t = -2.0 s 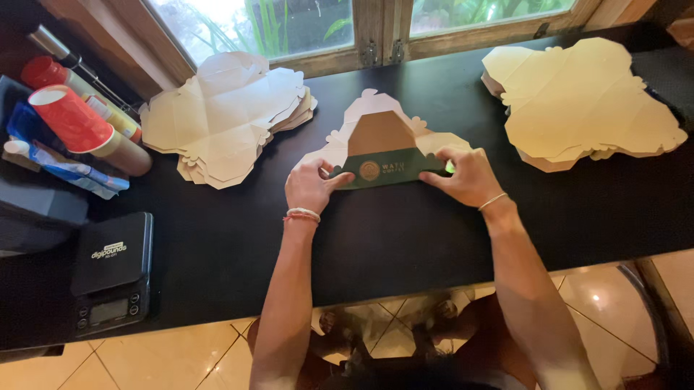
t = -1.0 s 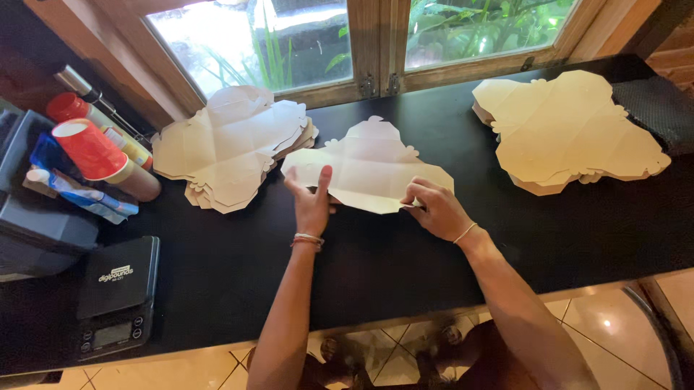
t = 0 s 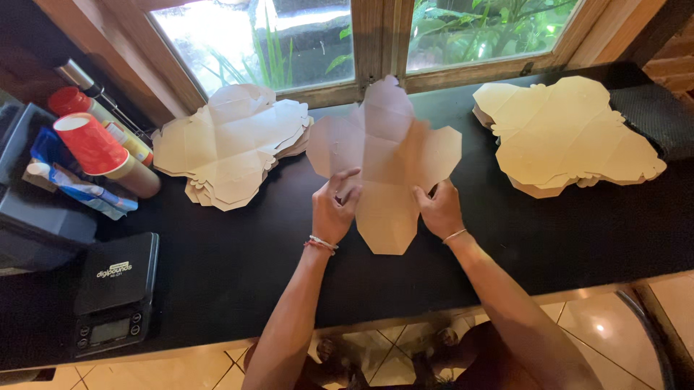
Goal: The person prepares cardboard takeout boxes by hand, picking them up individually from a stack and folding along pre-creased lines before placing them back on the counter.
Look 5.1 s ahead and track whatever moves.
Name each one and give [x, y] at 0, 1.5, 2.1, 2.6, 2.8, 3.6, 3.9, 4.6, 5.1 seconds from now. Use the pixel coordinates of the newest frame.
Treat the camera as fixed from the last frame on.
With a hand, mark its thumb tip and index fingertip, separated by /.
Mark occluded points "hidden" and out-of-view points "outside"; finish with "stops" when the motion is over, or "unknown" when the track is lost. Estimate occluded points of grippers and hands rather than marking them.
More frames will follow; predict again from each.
die-cut cardboard box blank: [385, 163] [239, 134] [228, 145] stops
die-cut cardboard box blank: [564, 130] [564, 130] [453, 133] [375, 166] [371, 168] [370, 172] [373, 173] [376, 184] [377, 181]
left hand: [359, 188]/[358, 169] [290, 184]/[274, 170] [295, 179]/[265, 161] [351, 203]/[352, 196] [337, 205]/[339, 198] [341, 209]/[348, 201] [343, 209]/[350, 200] [368, 208]/[337, 201] [352, 195]/[331, 194]
right hand: [419, 187]/[427, 202] [488, 175]/[516, 154] [435, 166]/[436, 176] [423, 182]/[413, 195] [419, 210]/[403, 185] [407, 209]/[400, 197] [404, 206]/[401, 197] [399, 199]/[412, 185] [412, 197]/[420, 183]

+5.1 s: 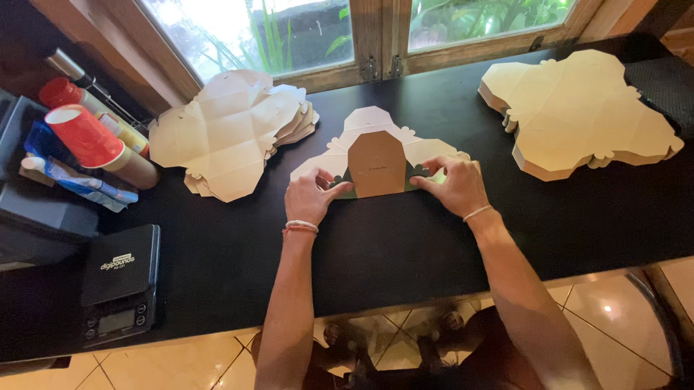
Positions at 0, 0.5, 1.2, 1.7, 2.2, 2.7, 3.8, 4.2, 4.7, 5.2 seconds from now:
die-cut cardboard box blank: [376, 167] [371, 158] [384, 162] [376, 157] [378, 162] [379, 173] [370, 161] [373, 148] [374, 168] [388, 157]
left hand: [352, 181]/[330, 181] [342, 184]/[297, 156] [359, 182]/[366, 182] [341, 191]/[342, 185] [355, 191]/[347, 188] [372, 197]/[343, 186] [341, 189]/[326, 186] [341, 182]/[314, 156] [350, 189]/[301, 131] [355, 187]/[359, 185]
right hand: [414, 183]/[422, 167] [409, 179]/[422, 175] [407, 188]/[405, 176] [419, 194]/[403, 174] [410, 184]/[422, 185] [390, 196]/[419, 177] [416, 169]/[426, 163] [415, 178]/[430, 176] [402, 199]/[401, 180] [417, 188]/[412, 176]

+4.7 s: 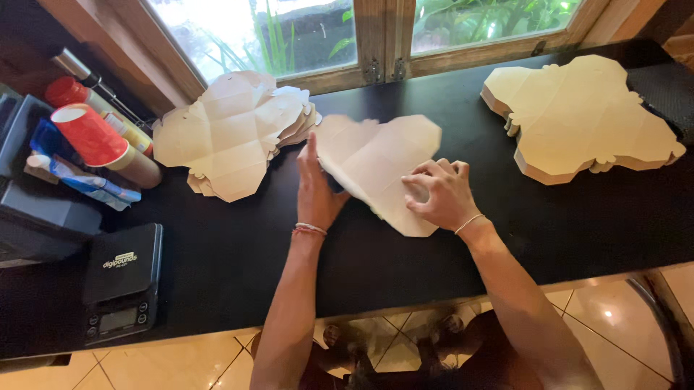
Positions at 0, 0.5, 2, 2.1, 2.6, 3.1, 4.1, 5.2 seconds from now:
die-cut cardboard box blank: [378, 169] [392, 159] [385, 173] [384, 172] [382, 160] [370, 162] [369, 149] [398, 145]
left hand: [354, 190]/[306, 132] [358, 188]/[362, 186] [377, 196]/[351, 190] [380, 196]/[350, 187] [356, 174]/[338, 167] [347, 186]/[321, 177] [334, 171]/[332, 176] [380, 191]/[374, 183]
right hand: [406, 200]/[404, 182] [420, 189]/[415, 177] [395, 198]/[421, 181] [396, 200]/[421, 182] [414, 187]/[421, 168] [411, 178]/[417, 163] [416, 190]/[414, 177] [427, 164]/[439, 178]

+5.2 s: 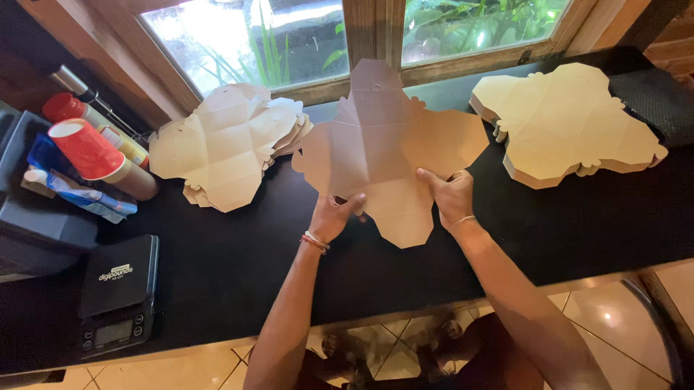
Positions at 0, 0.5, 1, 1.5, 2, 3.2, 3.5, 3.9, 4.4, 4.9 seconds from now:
die-cut cardboard box blank: [388, 152] [394, 147] [388, 144] [373, 161] [379, 163] [376, 176] [381, 174] [375, 163] [373, 168] [411, 147]
left hand: [371, 197]/[365, 190] [340, 171]/[339, 163] [369, 202]/[372, 172] [328, 193]/[332, 190] [345, 203]/[353, 186] [369, 207]/[339, 203] [357, 190]/[338, 186] [349, 199]/[327, 193] [345, 199]/[323, 196] [314, 166]/[293, 171]
right hand: [417, 170]/[429, 183] [439, 162]/[437, 174] [384, 192]/[381, 196] [418, 191]/[420, 151] [405, 195]/[406, 181] [413, 195]/[416, 187] [419, 197]/[423, 183] [413, 187]/[428, 185] [415, 176]/[423, 165] [414, 190]/[427, 189]

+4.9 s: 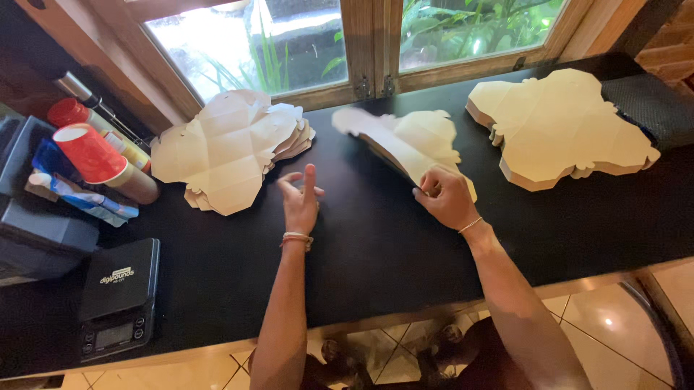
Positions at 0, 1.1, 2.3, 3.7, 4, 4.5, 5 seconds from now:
die-cut cardboard box blank: [410, 148] [293, 119] [223, 148] stops
left hand: [315, 167]/[293, 173] [282, 174]/[262, 163] [317, 181]/[313, 170] [325, 190]/[327, 180] [326, 190]/[329, 181] [330, 193]/[331, 185] [332, 193]/[332, 184]
right hand: [413, 190]/[426, 189] [413, 171]/[418, 169] [502, 160]/[515, 151] [517, 148]/[520, 159] [515, 149]/[519, 159] [505, 159]/[513, 156] [502, 160]/[514, 154]

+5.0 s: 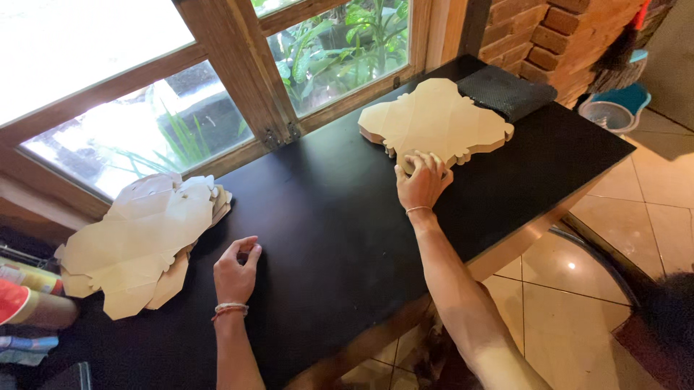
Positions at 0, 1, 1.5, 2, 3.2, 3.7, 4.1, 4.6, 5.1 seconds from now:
die-cut cardboard box blank: [433, 124] [433, 124] [433, 124] [433, 124] [405, 126] [287, 185] [276, 211] [281, 215] [290, 227]
left hand: [258, 248]/[255, 239] [256, 249]/[254, 240] [254, 248]/[253, 240] [255, 249]/[253, 240] [255, 248]/[254, 240] [263, 245]/[237, 222] [269, 249]/[270, 246] [274, 257]/[278, 248] [295, 249]/[268, 249]
right hand: [397, 168]/[405, 161] [382, 179]/[395, 171] [372, 177]/[386, 171] [370, 174]/[387, 169] [390, 160]/[394, 161] [326, 211]/[327, 211] [322, 243]/[306, 223] [329, 235]/[319, 226] [306, 245]/[324, 219]

